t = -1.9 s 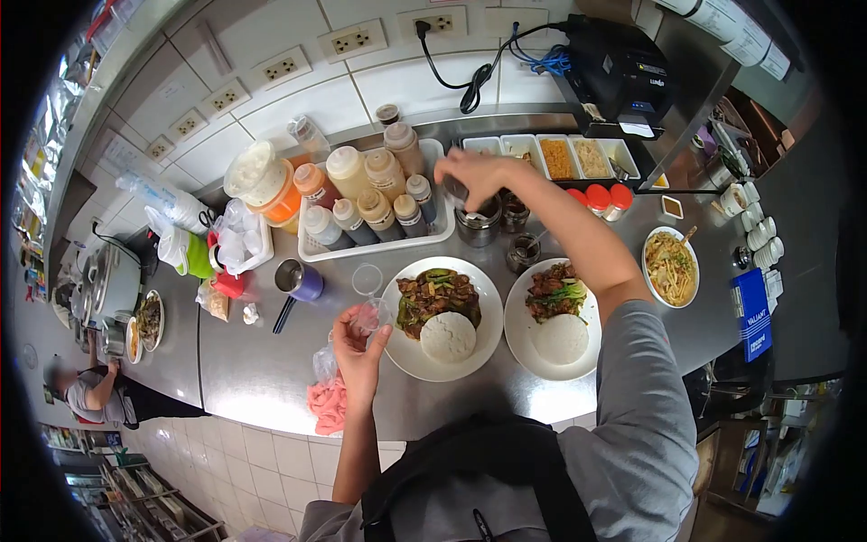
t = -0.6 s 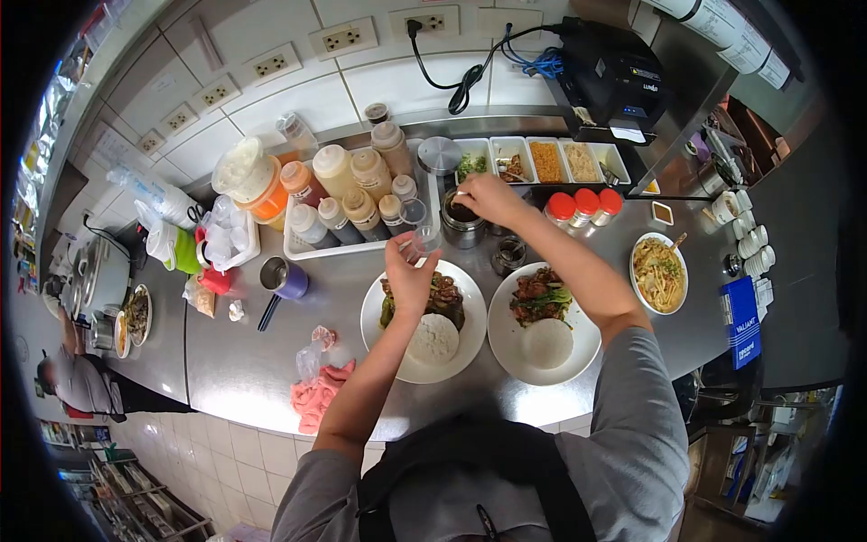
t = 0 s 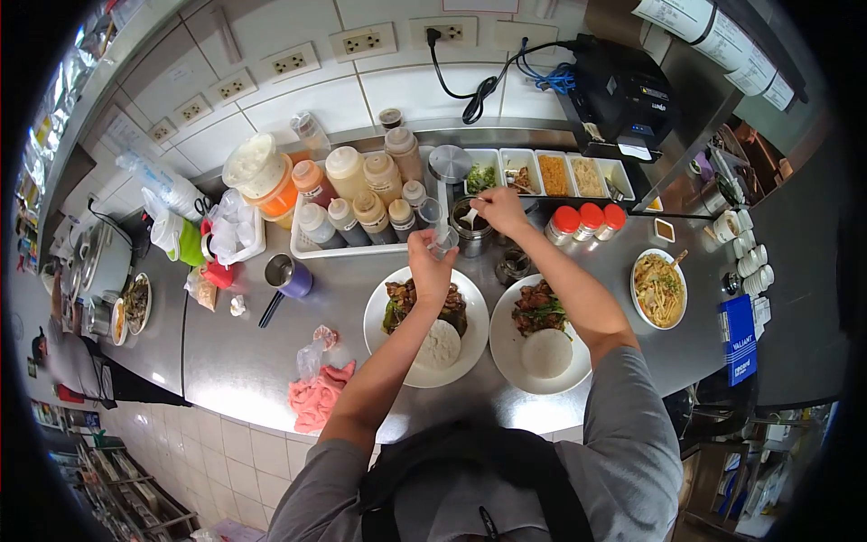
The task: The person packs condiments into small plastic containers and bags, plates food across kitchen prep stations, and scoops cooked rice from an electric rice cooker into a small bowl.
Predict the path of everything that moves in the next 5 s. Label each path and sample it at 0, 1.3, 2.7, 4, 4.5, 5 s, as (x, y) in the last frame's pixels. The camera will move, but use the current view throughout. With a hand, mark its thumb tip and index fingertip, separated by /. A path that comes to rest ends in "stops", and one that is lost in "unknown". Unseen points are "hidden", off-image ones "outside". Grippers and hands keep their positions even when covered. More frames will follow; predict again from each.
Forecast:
small clear sauce cup with hinged lid: (443, 238) (440, 214) (454, 210) (444, 211) (454, 212) (457, 208)
white and yellow spoon: (470, 215) (495, 203) (464, 188) (496, 194) (468, 197) (464, 200)
left hand: (455, 245)/(432, 230) (448, 224)/(432, 199) (468, 215)/(441, 199) (455, 219)/(432, 198) (466, 220)/(442, 202) (467, 220)/(441, 201)
right hand: (472, 200)/(479, 203) (518, 183)/(515, 191) (465, 173)/(472, 171) (523, 173)/(519, 181) (484, 180)/(487, 177) (476, 186)/(479, 182)

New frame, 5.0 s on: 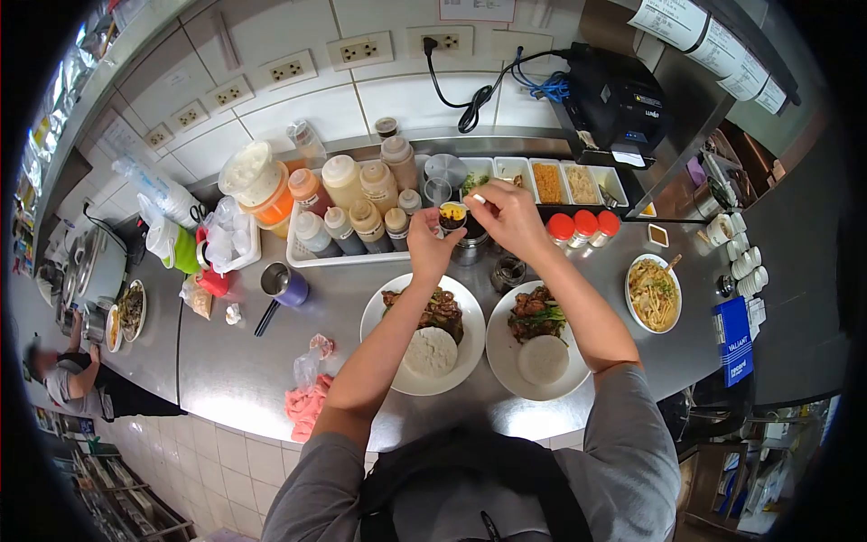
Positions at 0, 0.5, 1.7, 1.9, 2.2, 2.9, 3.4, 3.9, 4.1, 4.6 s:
small clear sauce cup with hinged lid: (452, 217) (447, 234) (358, 413) (347, 414) (337, 410) (334, 418) (301, 406) (274, 395) stops
white and yellow spoon: (461, 209) (475, 228) (476, 230) (476, 230) (476, 230) (476, 230) hidden hidden hidden hidden
pink cloth: (306, 406) (306, 406) (306, 406) (306, 406) (306, 406) (230, 399) (210, 393) stops
left hand: (463, 228)/(437, 210) (451, 247)/(435, 219) (364, 424)/(345, 401) (355, 424)/(335, 402) (351, 422)/(329, 394) (240, 398)/(235, 389) (132, 263)/(122, 252) (127, 146)/(123, 145) (124, 146)/(122, 144) (115, 148)/(116, 149)
right hand: (473, 195)/(475, 191) (482, 202)/(486, 199) (353, 406)/(352, 403) (344, 409)/(343, 404) (349, 402)/(344, 385) (339, 415)/(328, 406) (288, 403)/(277, 385) (281, 402)/(275, 380) stops

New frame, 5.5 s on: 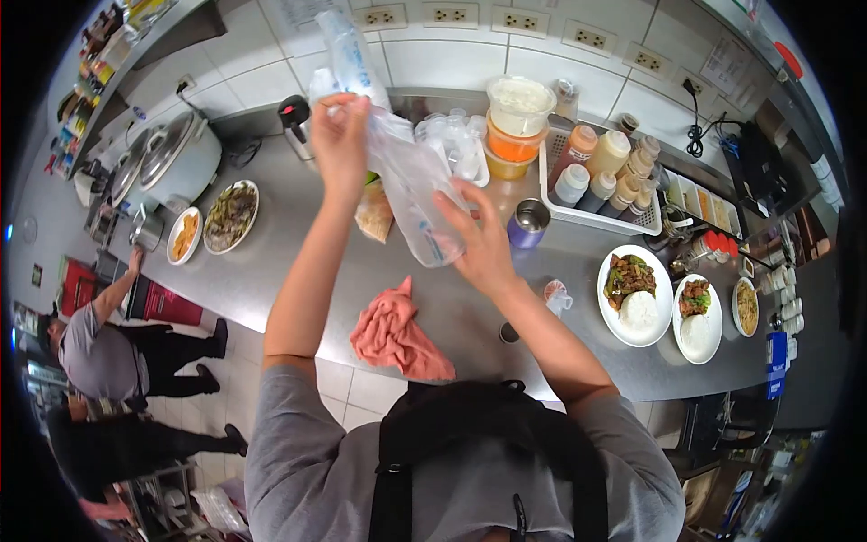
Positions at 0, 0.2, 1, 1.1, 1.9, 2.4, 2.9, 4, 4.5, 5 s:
small clear sauce cup with hinged lid: (509, 332) (509, 332) (509, 332) (509, 332) (508, 330) (465, 341) (449, 352) (466, 318) stops
clear plastic bag with blue print: (417, 190) (437, 200) (444, 332) (405, 347) (469, 340) (459, 336) (448, 344) (468, 320) stops
left hand: (361, 99)/(348, 90) (437, 220)/(402, 170) (421, 345)/(421, 325) (398, 331)/(395, 318) (453, 342)/(455, 336) (452, 348)/(457, 321) (460, 364)/(463, 328) (447, 193)/(455, 184) (443, 143)/(446, 134) (449, 131)/(450, 123)
right hand: (448, 224)/(446, 191) (469, 220)/(464, 202) (457, 321)/(449, 306) (421, 360)/(407, 336) (506, 320)/(514, 315) (467, 333)/(487, 314) (447, 348)/(461, 330) (474, 182)/(477, 176) (480, 156)/(485, 151) (448, 158)/(447, 144)

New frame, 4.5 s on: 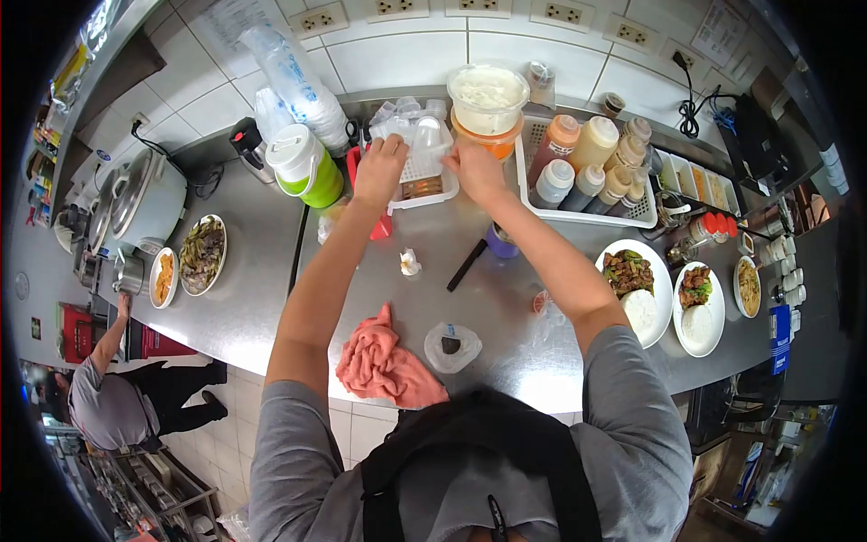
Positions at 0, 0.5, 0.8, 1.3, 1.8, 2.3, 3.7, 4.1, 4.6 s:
clear plastic bag with blue print: (452, 348) (452, 348) (452, 348) (452, 348) (452, 348) (449, 346) (681, 470) (714, 419) (770, 352)
white basket of plastic cups: (417, 141) (416, 134) (416, 137) (415, 141) (421, 170) stops
red and yellow sauce packet: hidden hidden hidden (416, 189) (462, 288) (476, 353) (674, 467) (708, 417) (766, 352)
left hand: (403, 156)/(404, 146) (407, 142)/(407, 133) (407, 142)/(407, 133) (404, 148)/(404, 139) (400, 224)/(398, 207) (445, 361)/(444, 319) (671, 468)/(678, 455) (710, 423)/(717, 410) (768, 356)/(767, 349)
right hand: (446, 166)/(452, 158) (415, 165)/(413, 148) (421, 187)/(421, 177) (420, 188)/(421, 185) (459, 284)/(452, 283) (474, 354)/(469, 349) (681, 483)/(689, 476) (741, 438)/(747, 427) (782, 355)/(781, 352)

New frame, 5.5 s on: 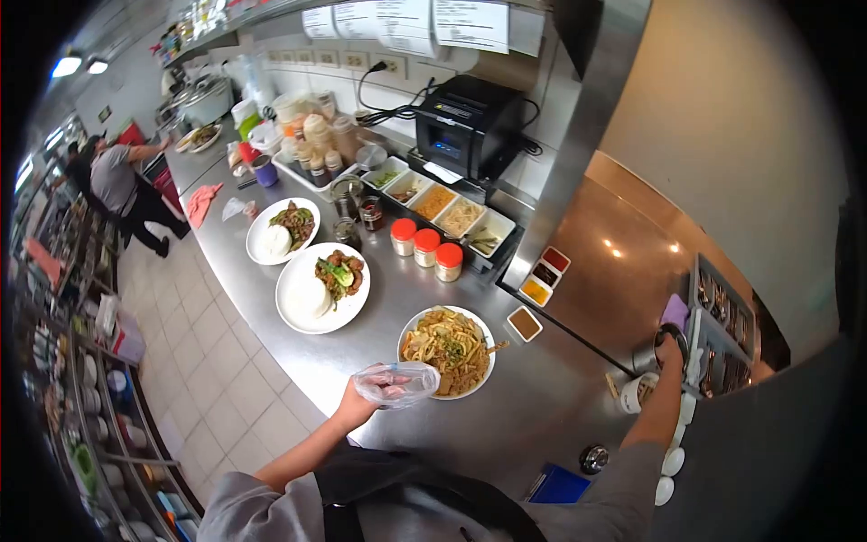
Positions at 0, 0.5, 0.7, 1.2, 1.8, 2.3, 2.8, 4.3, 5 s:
clear plastic bag with blue print: (397, 383) (399, 392) (402, 391) (394, 390) (397, 388) (401, 389) (352, 413) (192, 349) (207, 267)
small green citrus fruit: hidden hidden hidden hidden hidden (670, 329) (374, 412) (205, 379) (228, 280)
left hand: (400, 388)/(403, 378) (407, 396)/(408, 384) (408, 396)/(409, 382) (401, 394)/(401, 378) (404, 394)/(401, 378) (406, 397)/(404, 377) (380, 422)/(383, 399) (193, 361)/(203, 366) (185, 252)/(190, 260)
right hand: (652, 342)/(663, 332) (652, 343)/(658, 334) (657, 340)/(659, 334) (655, 341)/(658, 337) (656, 339)/(656, 335) (669, 327)/(676, 328) (369, 423)/(351, 406) (184, 322)/(185, 320) (200, 272)/(199, 278)

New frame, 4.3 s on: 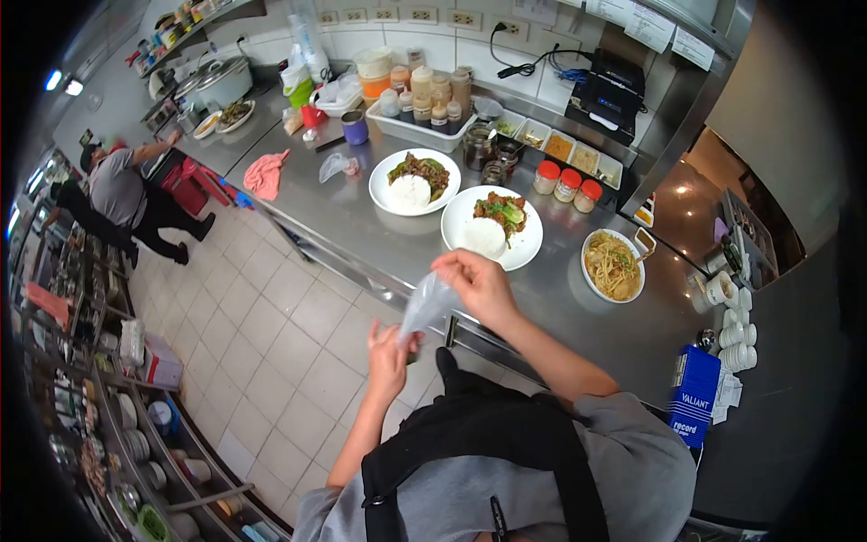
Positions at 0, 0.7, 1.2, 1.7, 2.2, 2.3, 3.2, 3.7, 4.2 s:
clear plastic bag with blue print: (425, 310) (380, 221) (316, 200) (299, 187) (300, 170) (299, 169) (287, 143) stops
knotted clear bag of condiments: (337, 167) (337, 167) (337, 167) (337, 167) (337, 167) (337, 167) (304, 156) (289, 136) (295, 137)
small green citrus fruit: (410, 355) (391, 232) (324, 214) (313, 196) (304, 181) (303, 179) (292, 164) stops
black-handled scissors: hidden hidden hidden hidden hidden hidden (295, 66) (314, 71) (286, 70)
left hand: (408, 333)/(417, 335) (363, 195)/(369, 205) (300, 197)/(302, 192) (288, 182)/(286, 177) (291, 163)/(295, 159) (296, 156)/(297, 152) (278, 148)/(275, 132) (264, 163)/(271, 155) (300, 155)/(310, 142)
right hand: (449, 267)/(444, 265) (367, 225)/(362, 233) (310, 185)/(323, 174) (293, 182)/(301, 168) (291, 155)/(291, 152) (296, 150)/(297, 150) (317, 157)/(318, 147) (320, 79)/(321, 78) (296, 83)/(303, 78)

